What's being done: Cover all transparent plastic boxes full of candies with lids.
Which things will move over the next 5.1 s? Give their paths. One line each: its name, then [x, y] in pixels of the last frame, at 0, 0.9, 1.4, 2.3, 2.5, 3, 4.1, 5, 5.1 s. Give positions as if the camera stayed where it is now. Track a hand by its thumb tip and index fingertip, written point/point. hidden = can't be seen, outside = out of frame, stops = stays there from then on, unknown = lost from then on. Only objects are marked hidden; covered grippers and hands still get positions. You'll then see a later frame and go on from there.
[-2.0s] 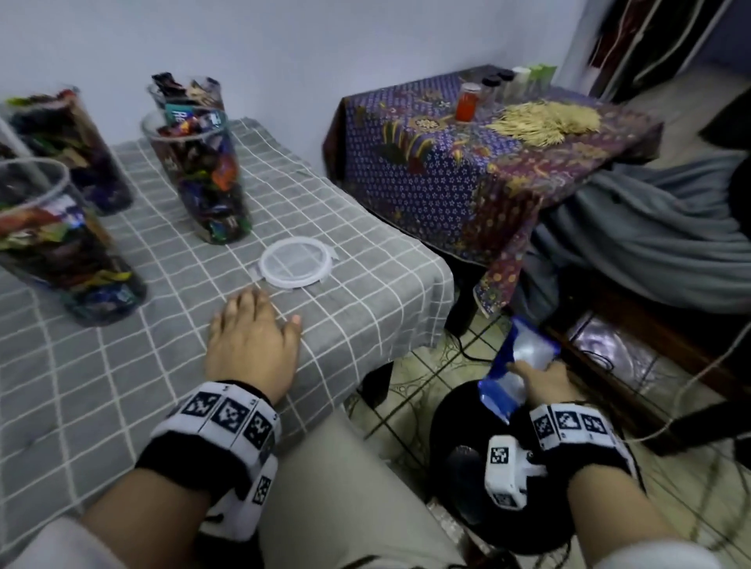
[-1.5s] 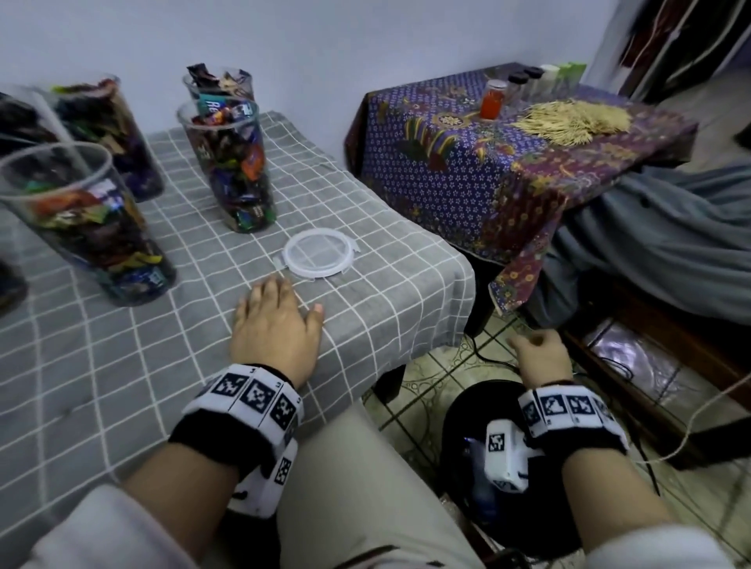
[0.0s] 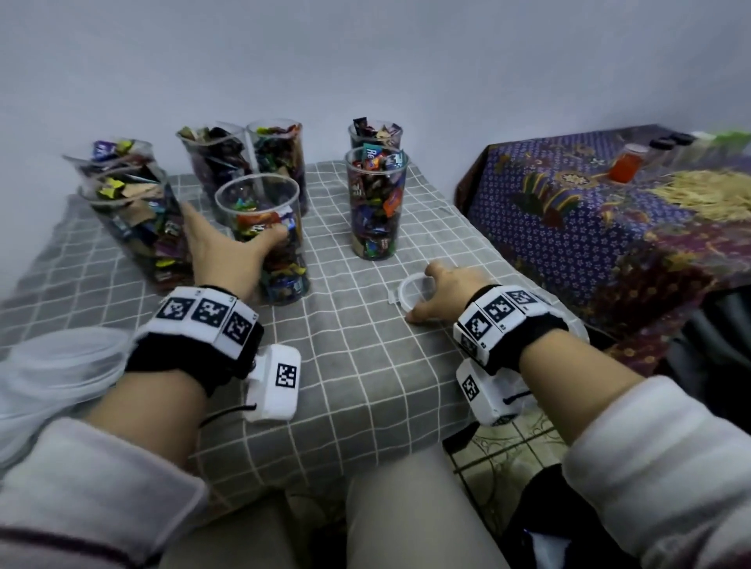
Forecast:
round clear candy container: [268, 238] [282, 250] [286, 267] [287, 276] [289, 277] [276, 258] [269, 221] [274, 204] [274, 204]
round clear lid: [418, 293] [339, 185] [259, 201] [253, 206] [252, 206] [251, 199] [260, 168] [271, 169] [271, 169]
round clear candy container: [143, 232] [143, 232] [143, 232] [143, 232] [143, 232] [137, 203] [214, 255] [239, 273] [240, 275]
round clear lid: [70, 352] [70, 352] [70, 352] [70, 352] [70, 352] [70, 352] [70, 352] [70, 352] [95, 350]
left hand: [279, 226]/[179, 203] [309, 238]/[251, 202] [311, 241]/[271, 208] [292, 252]/[272, 211] [295, 250]/[272, 215] [196, 215]/[127, 176] [227, 237]/[167, 203] [135, 325]/[70, 302] [131, 349]/[70, 337]
right hand: [405, 315]/[426, 273] [320, 214]/[338, 160] [252, 227]/[253, 168] [221, 220]/[250, 183] [223, 219]/[251, 182] [218, 216]/[249, 178] [232, 164]/[272, 135] [193, 284]/[230, 218] [203, 285]/[233, 219]

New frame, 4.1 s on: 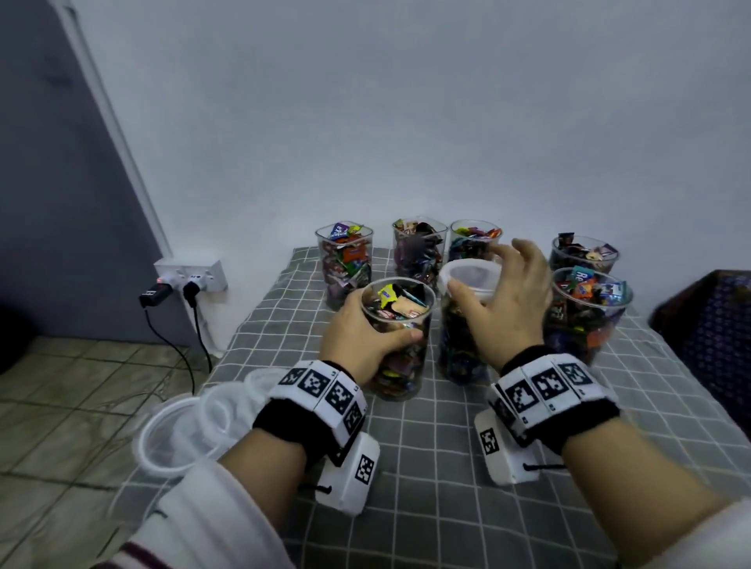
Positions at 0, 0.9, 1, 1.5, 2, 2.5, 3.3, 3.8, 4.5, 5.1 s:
round clear candy container: [465, 328] [473, 313] stops
round clear candy container: [398, 338] [420, 368] [420, 369] [423, 382] [428, 406] [429, 410] [430, 411] [431, 409] [392, 338] [386, 305]
round clear lid: [270, 380] [270, 380] [291, 397] [384, 300] [451, 351] [448, 352] [441, 352] [439, 347] [395, 289] [390, 263]
left hand: [424, 335]/[380, 289] [326, 387]/[287, 346] [316, 405]/[276, 374] [413, 327]/[369, 266] [476, 391]/[427, 294] [482, 380]/[427, 292] [397, 354]/[413, 333] [396, 350]/[413, 329] [343, 254]/[304, 241] [367, 256]/[323, 246]
right hand: [452, 275]/[489, 250] [391, 376]/[432, 319] [396, 377]/[435, 321] [400, 390]/[440, 331] [410, 399]/[444, 336] [416, 410]/[435, 333] [390, 387]/[476, 310] [396, 385]/[460, 312] [364, 316]/[415, 266] [363, 287]/[409, 250]

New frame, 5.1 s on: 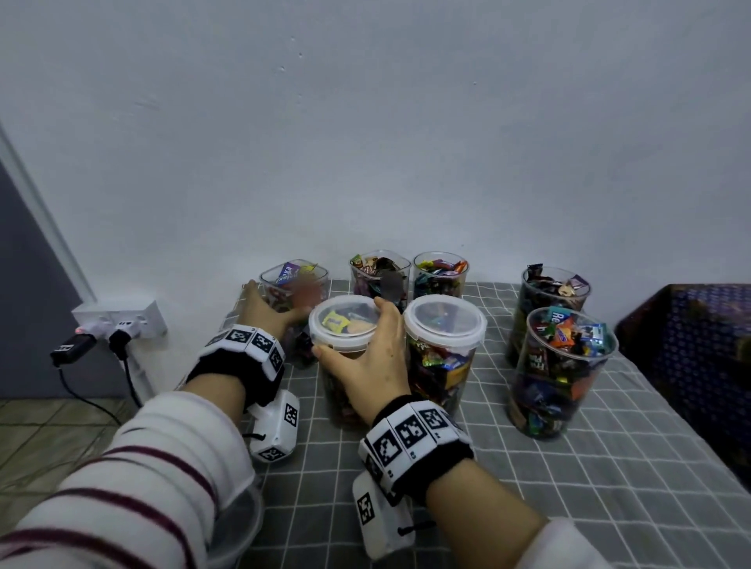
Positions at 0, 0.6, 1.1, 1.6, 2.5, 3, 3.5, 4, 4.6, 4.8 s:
round clear candy container: [345, 370] [340, 375] [340, 383] [353, 394] stops
square clear candy container: [296, 305] [270, 343] [269, 396] [302, 430] [400, 504] [406, 508] [409, 505] [408, 507] [426, 507] [439, 512]
square clear clip lid: hidden hidden hidden hidden hidden hidden outside [144, 566] [213, 455] [363, 456]
round clear lid: [232, 522] [232, 522] [232, 522] [232, 522] [232, 522] [232, 522] [288, 531] outside stops
left hand: [321, 303]/[271, 291] [283, 348]/[261, 333] [270, 413]/[248, 364] [287, 454]/[291, 389] [259, 484]/[244, 379] outside/[158, 465] [256, 531]/[267, 429] outside/[145, 494] [249, 500]/[223, 382] [375, 517]/[367, 377]
right hand: [316, 348]/[369, 297] [316, 345]/[371, 295] [323, 363]/[385, 296] [320, 439]/[353, 381] [394, 544]/[397, 406] [397, 544]/[407, 414] [399, 541]/[411, 413] [396, 541]/[410, 414] [420, 546]/[422, 421] [435, 557]/[432, 422]

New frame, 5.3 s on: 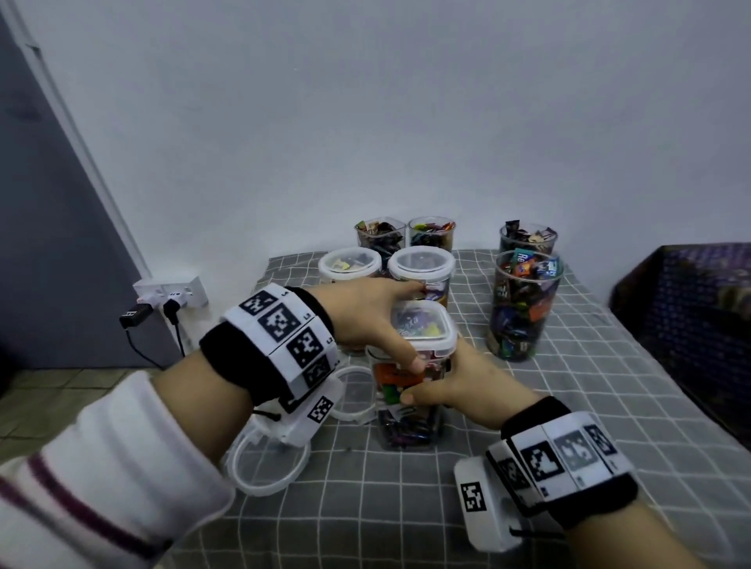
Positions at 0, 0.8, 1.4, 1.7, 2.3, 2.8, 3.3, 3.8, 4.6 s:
left hand: [422, 363]/[426, 280] [427, 391]/[431, 319] [431, 368]/[439, 299] [433, 360]/[433, 290] [423, 332]/[431, 293] [361, 311]/[368, 319] [364, 321]/[381, 324] [361, 321]/[383, 332] [419, 381]/[399, 316]
right hand: [399, 404]/[404, 320] [396, 395]/[402, 327] [398, 400]/[403, 329] [399, 400]/[405, 323] [396, 397]/[410, 322] [474, 339]/[463, 336] [443, 326]/[428, 339] [413, 389]/[412, 340] [411, 404]/[411, 339]

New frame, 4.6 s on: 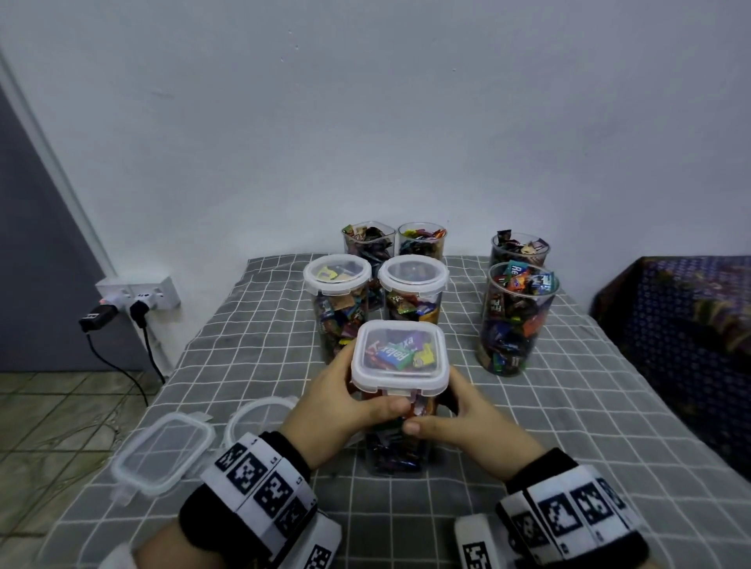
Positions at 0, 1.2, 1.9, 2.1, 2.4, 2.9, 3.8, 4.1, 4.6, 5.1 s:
square clear candy container: [398, 417] [389, 419] [239, 332] [246, 328] [249, 329] [252, 319] stops
square clear clip lid: [400, 354] [391, 358] [225, 284] [232, 283] [236, 282] stops
round clear candy container: [515, 318] [515, 318] [515, 317] [513, 316] [514, 315] [496, 334] [440, 376] [410, 399] [394, 398] [395, 398]
round clear lid: [337, 416] [337, 416] [337, 416] [337, 416] [337, 416] [337, 416] [337, 359] [370, 320] [390, 337] [396, 339]
left hand: [417, 411]/[392, 335] [400, 417]/[382, 339] [248, 312]/[216, 287] [260, 309]/[229, 291] [264, 322]/[232, 300] [319, 365]/[280, 339] [320, 318]/[326, 323] [345, 264]/[360, 268] [389, 289]/[392, 293] [396, 290]/[401, 294]
right hand: [405, 432]/[404, 358] [432, 322]/[403, 339] [490, 313]/[555, 282] [483, 320]/[542, 288] [487, 323]/[540, 299] [469, 348]/[515, 323] [412, 399]/[454, 345] [379, 415]/[418, 360] [370, 415]/[410, 353] [371, 415]/[411, 356]

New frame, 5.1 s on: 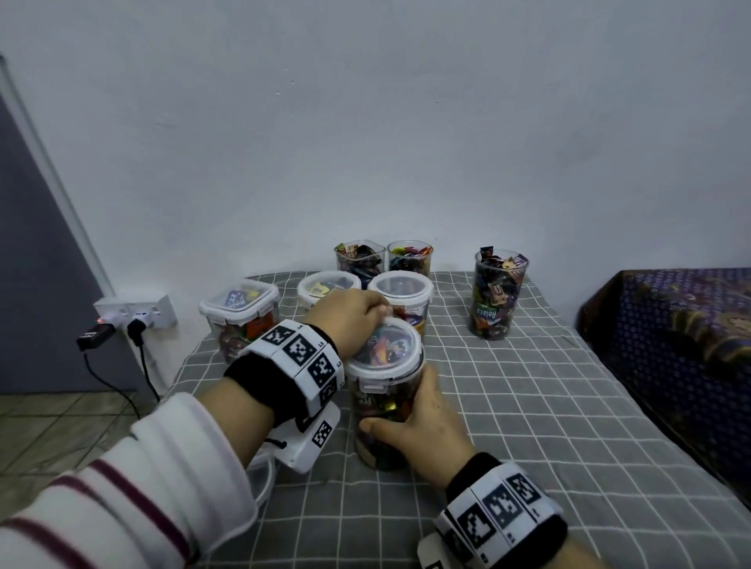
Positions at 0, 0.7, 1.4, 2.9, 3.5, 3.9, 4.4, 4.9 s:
round clear candy container: [384, 405] [385, 409] [386, 422] [377, 410] [342, 393] stops
round clear lid: [384, 348] [395, 342] [399, 355] [376, 356] [334, 347] stops
left hand: [384, 303]/[388, 307] [426, 355]/[418, 313] [431, 390]/[427, 314] [388, 399]/[371, 322] [314, 313]/[310, 264] [363, 227]/[342, 197] unknown
right hand: [360, 421]/[398, 365] [359, 421]/[397, 364] [363, 430]/[395, 359] [394, 326]/[381, 331] [431, 233]/[430, 230] [408, 256]/[430, 229] [393, 267]/[413, 246] [405, 276]/[424, 253]

